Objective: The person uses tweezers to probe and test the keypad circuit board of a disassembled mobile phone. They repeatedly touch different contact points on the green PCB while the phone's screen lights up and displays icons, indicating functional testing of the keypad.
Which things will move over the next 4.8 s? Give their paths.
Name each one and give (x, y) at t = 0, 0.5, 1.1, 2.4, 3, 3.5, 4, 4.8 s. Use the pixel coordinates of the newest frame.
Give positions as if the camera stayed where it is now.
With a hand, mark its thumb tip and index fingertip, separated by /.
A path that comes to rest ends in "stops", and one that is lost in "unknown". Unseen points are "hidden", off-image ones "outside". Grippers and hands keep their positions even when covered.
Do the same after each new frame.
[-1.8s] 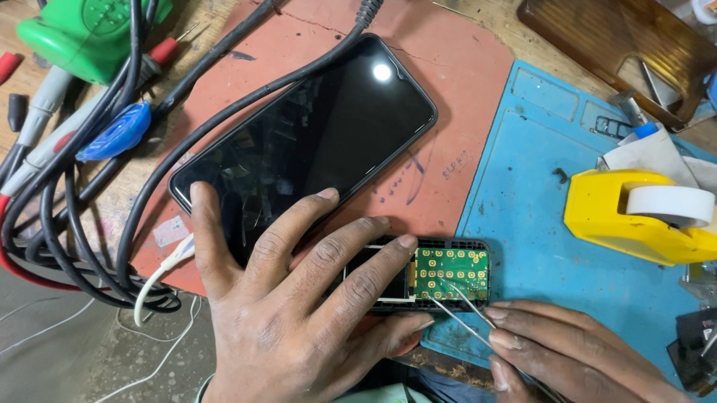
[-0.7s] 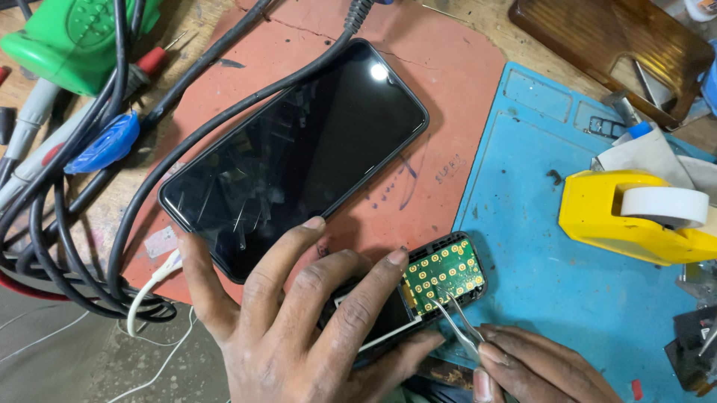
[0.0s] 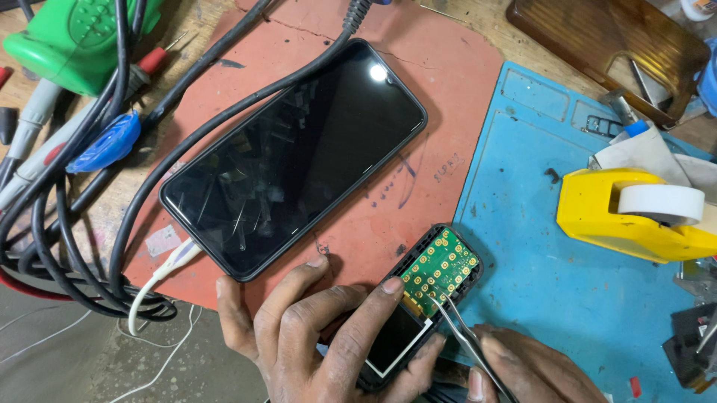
disassembled keypad phone: (414, 307) (415, 308) (416, 306) (415, 306) (415, 306) (424, 312) (431, 314) (432, 311)
left hand: (449, 339)/(393, 287) (446, 336)/(394, 288) (447, 337)/(390, 289) (443, 339)/(387, 291) (442, 342)/(386, 294) (447, 361)/(403, 330) (423, 361)/(432, 361) (429, 364)/(425, 354)
right hand: (478, 364)/(486, 336) (476, 364)/(481, 343) (475, 375)/(478, 349) (479, 373)/(482, 342) (483, 370)/(487, 344) (481, 365)/(482, 339) (471, 382)/(474, 352) (482, 379)/(482, 336)

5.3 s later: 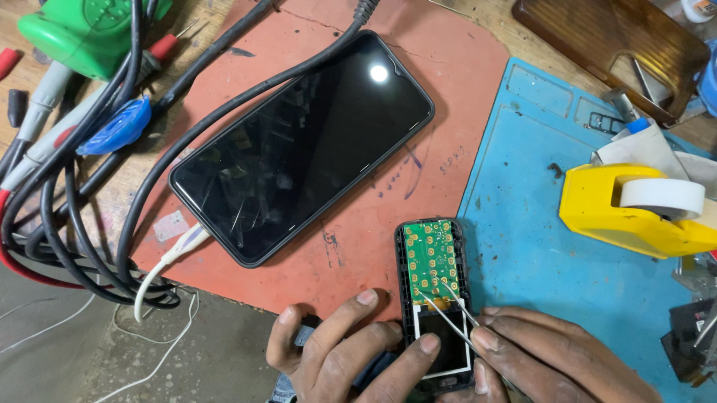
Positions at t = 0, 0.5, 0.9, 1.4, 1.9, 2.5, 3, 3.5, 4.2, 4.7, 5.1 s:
disassembled keypad phone: (435, 305) (437, 305) (435, 304) (437, 307) (454, 300) (453, 297) (457, 296) (451, 294) (459, 282) stops
left hand: (441, 353)/(433, 338) (453, 336)/(445, 301) (443, 332)/(441, 302) (433, 375)/(425, 377) (467, 366)/(463, 373) (456, 350)/(405, 312) (464, 362)/(395, 295) (463, 365)/(392, 288) (473, 351)/(393, 277) (478, 346)/(395, 281) (453, 334)/(369, 247)
right hand: (477, 364)/(477, 328) (489, 370)/(490, 329) (487, 374)/(489, 330) (470, 367)/(475, 339) (492, 373)/(488, 345) (486, 368)/(489, 348) (503, 383)/(487, 346) (489, 374)/(483, 339) (489, 377)/(483, 345) (488, 386)/(475, 343) (476, 376)/(470, 340)

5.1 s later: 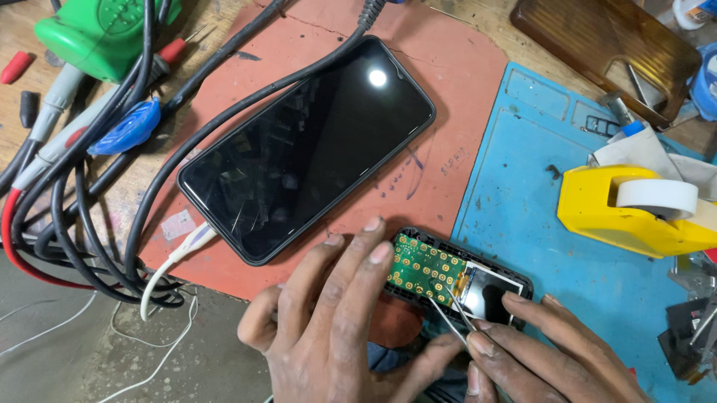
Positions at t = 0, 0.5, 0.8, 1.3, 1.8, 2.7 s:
left hand: (454, 334)/(371, 247) (445, 324)/(387, 222) (450, 318)/(430, 273) (455, 317)/(453, 310) (450, 326)/(449, 318) (450, 335)/(444, 320)
right hand: (476, 376)/(470, 340) (482, 374)/(478, 337) (486, 364)/(483, 332) (477, 372)/(472, 340) (471, 381)/(469, 346) (480, 375)/(476, 339)

